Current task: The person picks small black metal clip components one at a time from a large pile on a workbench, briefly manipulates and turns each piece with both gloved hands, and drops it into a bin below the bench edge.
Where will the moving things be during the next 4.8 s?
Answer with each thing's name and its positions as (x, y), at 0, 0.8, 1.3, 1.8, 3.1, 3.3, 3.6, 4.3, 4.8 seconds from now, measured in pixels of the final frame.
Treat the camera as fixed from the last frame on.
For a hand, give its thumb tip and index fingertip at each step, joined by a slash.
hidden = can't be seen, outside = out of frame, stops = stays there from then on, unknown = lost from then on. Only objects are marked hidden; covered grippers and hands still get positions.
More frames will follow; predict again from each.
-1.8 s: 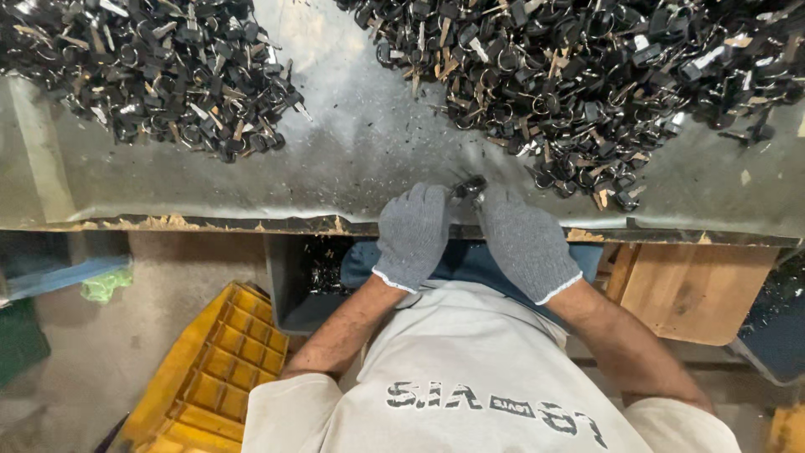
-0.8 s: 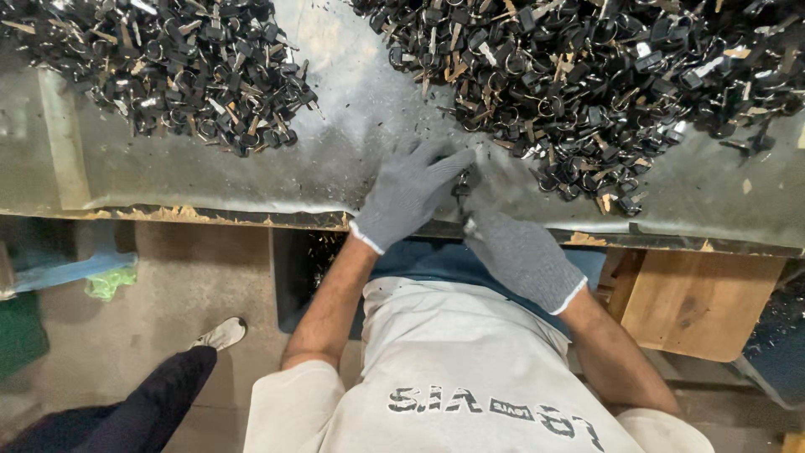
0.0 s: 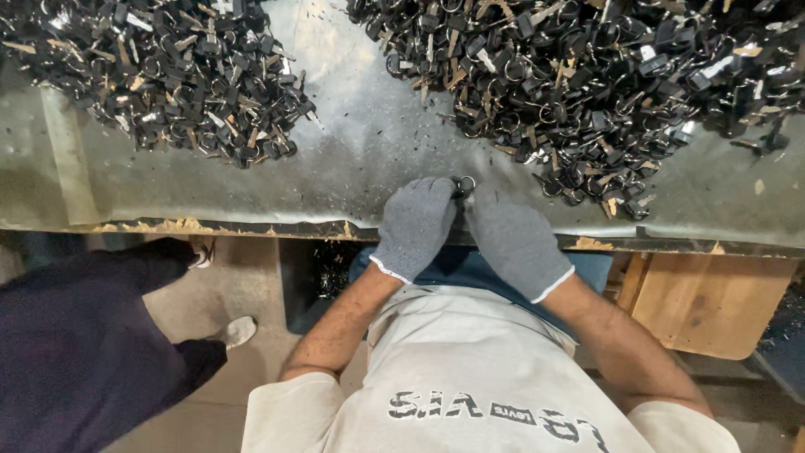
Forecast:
small metal trimming tool: hidden hidden (481, 199) hidden (481, 187) (477, 191) (472, 196) (463, 206) (481, 194)
black-headed keys on a ring: (463, 187) (479, 189) (468, 175) (473, 169) (470, 176) (470, 178) (470, 176) (471, 187) (406, 166)
left hand: (451, 202)/(450, 191) (460, 207)/(460, 183) (452, 196)/(439, 170) (454, 202)/(457, 186) (451, 202)/(450, 177) (449, 206)/(454, 181) (450, 205)/(452, 178) (451, 215)/(445, 214) (421, 182)/(414, 181)
right hand: (471, 204)/(482, 187) (485, 215)/(495, 201) (476, 214)/(488, 177) (478, 204)/(479, 195) (479, 205)/(488, 172) (478, 214)/(484, 203) (471, 207)/(483, 192) (473, 214)/(481, 207) (477, 206)/(486, 160)

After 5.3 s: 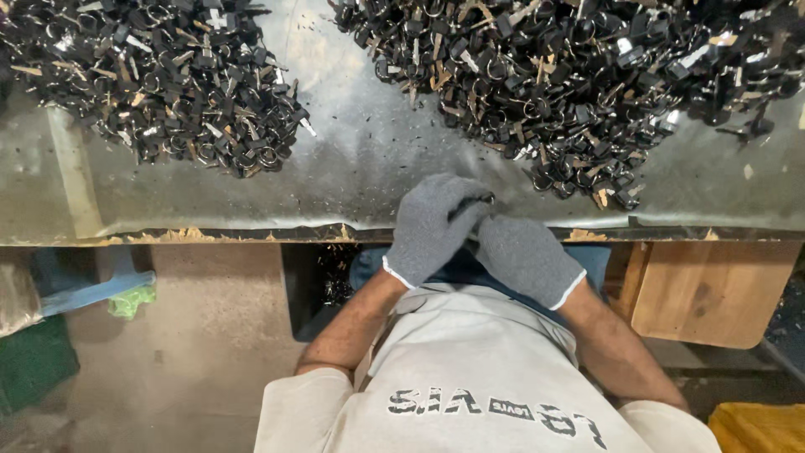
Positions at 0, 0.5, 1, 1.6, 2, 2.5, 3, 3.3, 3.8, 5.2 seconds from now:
small metal trimming tool: (466, 189) (461, 188) (465, 198) (469, 209) (472, 217) (472, 204) (473, 192) (461, 200) (489, 202) hidden
black-headed keys on a ring: (475, 201) (453, 170) (456, 176) (458, 184) (454, 184) (449, 185) (459, 184) (454, 184) hidden hidden
black-headed keys on a ring: hidden hidden hidden hidden hidden hidden hidden hidden (452, 138) (454, 172)
left hand: (475, 199)/(469, 178) (443, 197)/(441, 185) (448, 205)/(447, 198) (442, 200)/(444, 190) (439, 211)/(443, 187) (443, 208)/(445, 196) (444, 205)/(437, 173) (444, 205)/(442, 177) (466, 176)/(463, 156) (445, 204)/(454, 176)
right hand: (476, 234)/(482, 211) (463, 203)/(466, 158) (480, 188)/(484, 169) (481, 198)/(486, 188) (467, 222)/(466, 185) (472, 200)/(480, 188) (468, 203)/(479, 185) (463, 208)/(474, 184) (488, 215)/(499, 166) (470, 204)/(475, 177)

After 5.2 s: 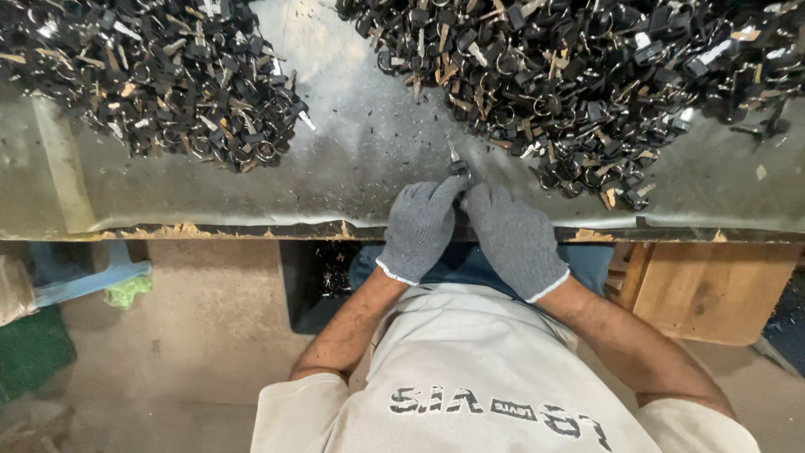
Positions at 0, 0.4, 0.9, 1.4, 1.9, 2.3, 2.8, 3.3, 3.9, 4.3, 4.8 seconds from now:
small metal trimming tool: hidden hidden hidden (488, 205) (480, 205) (488, 199) (488, 199) (486, 200) (489, 199) (484, 195) (478, 190)
black-headed keys on a ring: (458, 170) (460, 163) (465, 170) (475, 193) (475, 192) (481, 191) (364, 137) (311, 107) stops
black-headed keys on a ring: hidden hidden hidden hidden hidden hidden hidden (461, 149) (465, 178) (467, 170) (467, 167)
left hand: (448, 202)/(458, 174) (449, 204)/(454, 167) (456, 206)/(469, 178) (457, 205)/(454, 199) (462, 220)/(459, 216) (464, 218)/(460, 214) (423, 167)/(419, 164) (452, 199)/(452, 172) (458, 192)/(445, 158) (449, 194)/(449, 180) (445, 203)/(452, 175)
right hand: (473, 203)/(480, 175) (475, 201)/(486, 166) (480, 208)/(484, 179) (490, 212)/(499, 192) (480, 213)/(490, 191) (496, 212)/(502, 193) (483, 212)/(497, 192) (485, 216)/(504, 192) (482, 217)/(497, 176) (475, 194)/(487, 160) (483, 195)/(488, 177)

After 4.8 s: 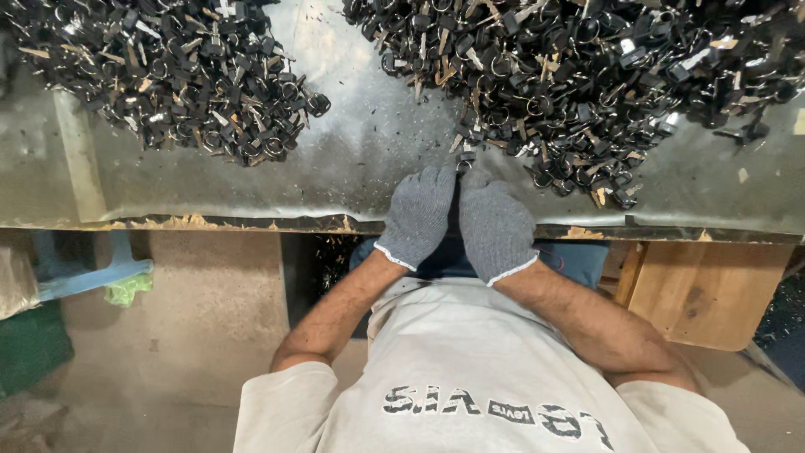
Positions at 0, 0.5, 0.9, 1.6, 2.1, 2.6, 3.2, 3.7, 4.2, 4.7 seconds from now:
small metal trimming tool: (473, 187) (467, 182) (465, 184) (474, 191) (467, 179) hidden hidden (480, 205) (480, 200) (472, 190)
black-headed keys on a ring: (463, 165) (459, 170) (460, 169) (459, 167) (462, 170) (460, 170) (464, 186) (467, 184) (452, 173) (458, 165)
left hand: (441, 199)/(448, 173) (446, 187)/(444, 171) (444, 186)/(445, 172) (452, 183)/(446, 160) (448, 192)/(452, 175) (446, 198)/(456, 172) (451, 200)/(442, 198) (460, 205)/(450, 199) (452, 189)/(449, 175) (451, 183)/(448, 173)
right hand: (477, 192)/(483, 175) (467, 198)/(479, 159) (466, 194)/(478, 155) (474, 191)/(485, 157) (473, 182)/(470, 147) (462, 201)/(469, 188) (479, 211)/(488, 196) (472, 216)/(482, 176) (477, 207)/(496, 193) (468, 197)/(479, 158)

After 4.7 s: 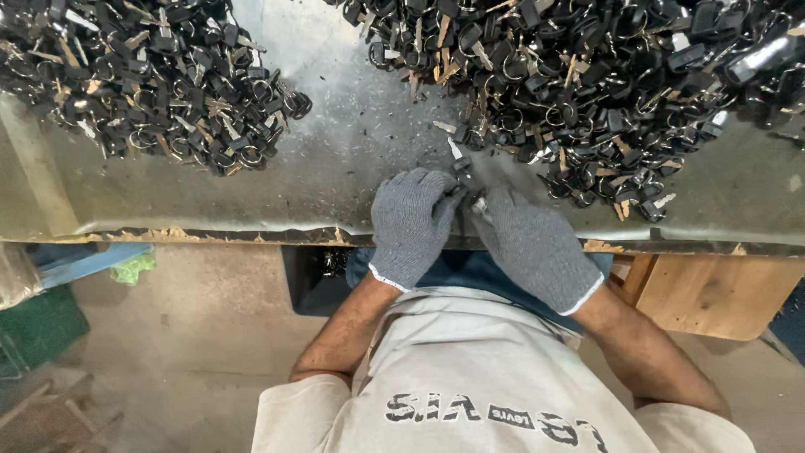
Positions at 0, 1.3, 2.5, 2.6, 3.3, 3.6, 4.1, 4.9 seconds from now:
small metal trimming tool: (479, 205) (470, 198) (473, 201) (475, 204) (466, 199) (463, 196) (456, 192) (490, 181)
black-headed keys on a ring: (463, 170) (466, 174) (286, 147) stops
black-headed keys on a ring: (464, 133) (464, 133) (455, 133) (460, 129) (466, 160) (462, 165) (464, 160) (443, 166)
left hand: (455, 196)/(452, 186) (446, 207)/(451, 184) (439, 146)/(440, 115) (451, 151)/(450, 118) (443, 193)/(446, 173) (443, 196)/(447, 173) (441, 202)/(445, 164) (431, 207)/(413, 174)
right hand: (474, 212)/(488, 168) (465, 212)/(476, 191) (474, 214)/(488, 174) (475, 218)/(488, 173) (476, 194)/(485, 181) (473, 186)/(482, 168) (457, 204)/(470, 177) (479, 198)/(493, 167)

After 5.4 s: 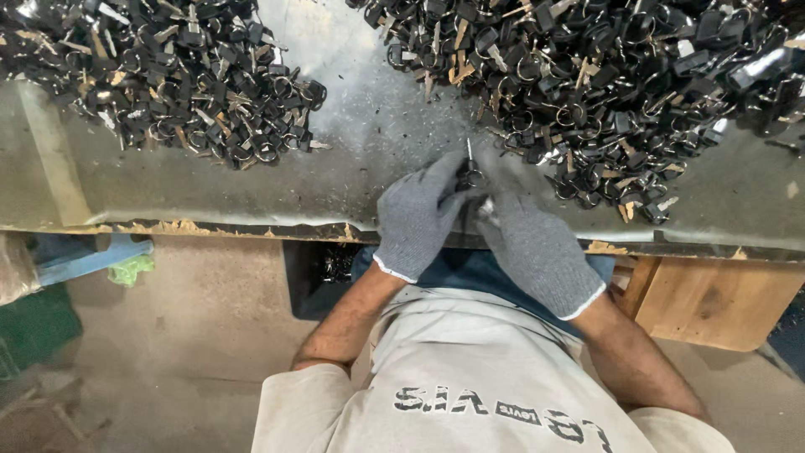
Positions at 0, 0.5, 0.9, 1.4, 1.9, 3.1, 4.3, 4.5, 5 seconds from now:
small metal trimming tool: (487, 209) (487, 208) (487, 208) hidden hidden (475, 206) (492, 221) (490, 229) (495, 239)
black-headed keys on a ring: (470, 175) (469, 170) (467, 176) (470, 176) (476, 181) (474, 192) (289, 177) stops
black-headed keys on a ring: hidden hidden hidden hidden hidden hidden (460, 216) (470, 219) (494, 196)
left hand: (466, 195)/(460, 167) (455, 207)/(459, 186) (457, 203)/(457, 188) (455, 206)/(459, 188) (458, 205)/(463, 187) (461, 218)/(453, 213) (463, 240)/(459, 194) (449, 236)/(467, 212) (490, 214)/(487, 198)
right hand: (483, 220)/(493, 158) (486, 203)/(492, 197) (480, 213)/(490, 174) (482, 200)/(494, 188) (489, 205)/(499, 180) (471, 220)/(484, 205) (487, 235)/(501, 216) (487, 242)/(505, 224) (495, 254)/(508, 229)

